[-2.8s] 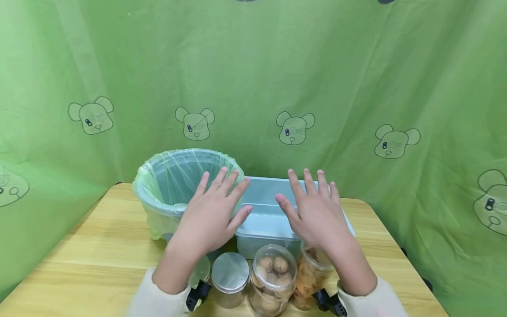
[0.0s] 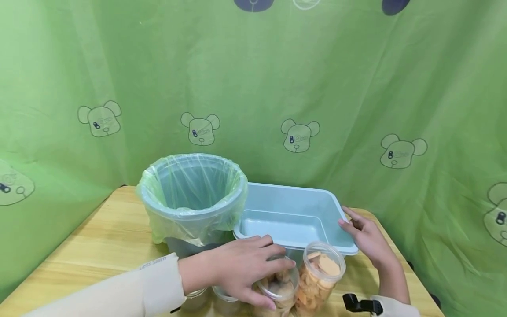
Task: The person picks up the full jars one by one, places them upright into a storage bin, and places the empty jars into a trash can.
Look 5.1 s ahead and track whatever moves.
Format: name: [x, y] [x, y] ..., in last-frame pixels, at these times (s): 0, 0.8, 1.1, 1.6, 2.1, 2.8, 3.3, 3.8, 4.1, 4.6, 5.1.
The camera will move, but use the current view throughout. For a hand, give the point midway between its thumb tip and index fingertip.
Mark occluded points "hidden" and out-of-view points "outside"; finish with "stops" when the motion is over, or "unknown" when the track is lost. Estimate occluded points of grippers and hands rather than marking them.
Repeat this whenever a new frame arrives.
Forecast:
clear jar of walnuts: [276, 292] [276, 293] [276, 293] [279, 287] [280, 278] [289, 231] [297, 202] [295, 204] [290, 211] [287, 216] [285, 218]
left hand: [296, 283] [298, 284] [299, 283] [304, 274] [305, 255] [314, 213] [322, 194] [321, 198] [316, 204] [311, 212] [309, 216]

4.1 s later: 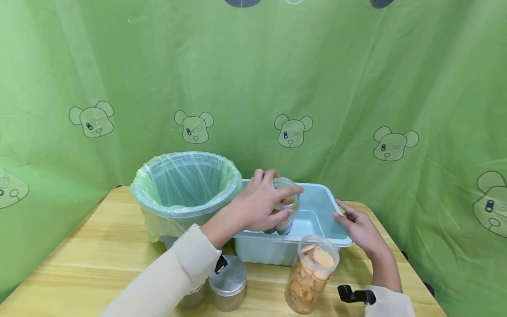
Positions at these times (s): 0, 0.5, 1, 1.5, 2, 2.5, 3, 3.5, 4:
clear jar of walnuts: [282, 205] [279, 210] [278, 213] [277, 216] [278, 216] [272, 214] stops
left hand: [310, 199] [305, 206] [304, 210] [303, 213] [302, 215] [304, 211] [312, 218] [326, 234] [343, 256]

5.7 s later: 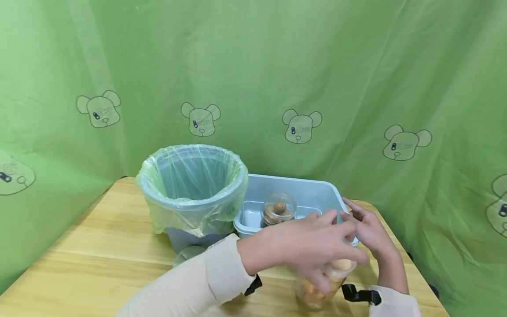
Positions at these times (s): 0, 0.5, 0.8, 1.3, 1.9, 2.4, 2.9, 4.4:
clear jar of orange crackers: [323, 280] [334, 263] [341, 243] [338, 203] [326, 207] [319, 212] [316, 217] [316, 218]
left hand: [354, 272] [365, 255] [370, 234] [358, 193] [350, 201] [342, 210] [338, 218] [339, 214]

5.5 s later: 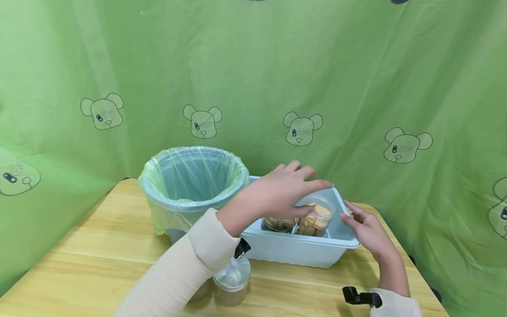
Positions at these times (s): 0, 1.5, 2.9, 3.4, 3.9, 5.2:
left hand: [334, 197] [228, 166] [162, 165] [161, 169] stops
right hand: [352, 205] [352, 205] [352, 205] [352, 205] [360, 204] [279, 209]

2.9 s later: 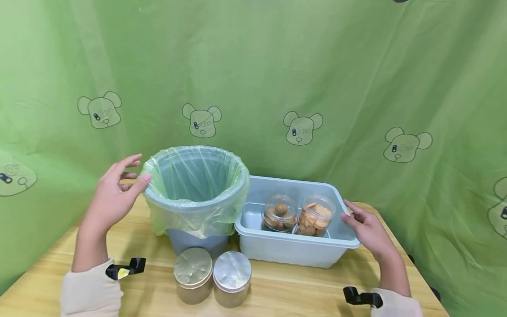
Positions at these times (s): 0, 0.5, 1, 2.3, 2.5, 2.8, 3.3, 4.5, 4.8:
right hand: [353, 205] [353, 205] [360, 204] [280, 209] [264, 223] [243, 254] [230, 272] [235, 281] [238, 281]

